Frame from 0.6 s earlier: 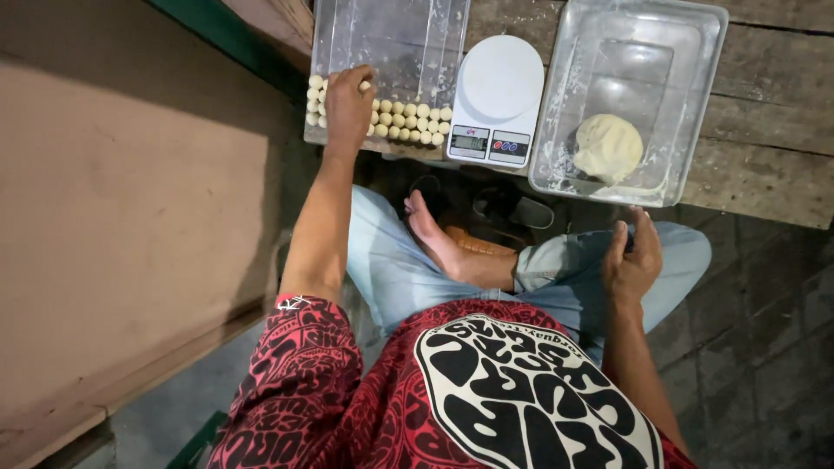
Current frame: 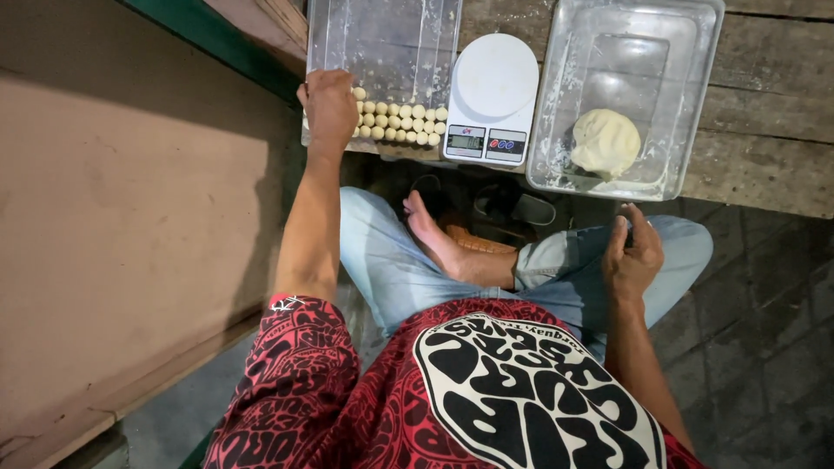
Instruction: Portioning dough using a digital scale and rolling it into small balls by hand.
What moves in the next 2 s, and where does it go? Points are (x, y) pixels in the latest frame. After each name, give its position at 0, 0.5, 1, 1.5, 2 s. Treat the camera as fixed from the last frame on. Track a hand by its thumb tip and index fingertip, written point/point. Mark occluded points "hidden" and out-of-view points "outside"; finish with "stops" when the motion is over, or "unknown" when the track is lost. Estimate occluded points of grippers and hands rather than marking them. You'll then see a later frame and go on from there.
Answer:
small dough ball: (358, 94) (373, 105) stops
small translucent plastic dough scraper: (624, 219) (627, 198) (631, 186) stops
left hand: (344, 94)/(352, 81) (519, 185)/(528, 167) (572, 212)/(585, 198) (578, 191)/(579, 188) (576, 193)/(572, 190)
right hand: (620, 220)/(626, 206) (615, 202)/(641, 192) (618, 181)/(642, 179) (628, 186)/(643, 181) (633, 192)/(646, 186)

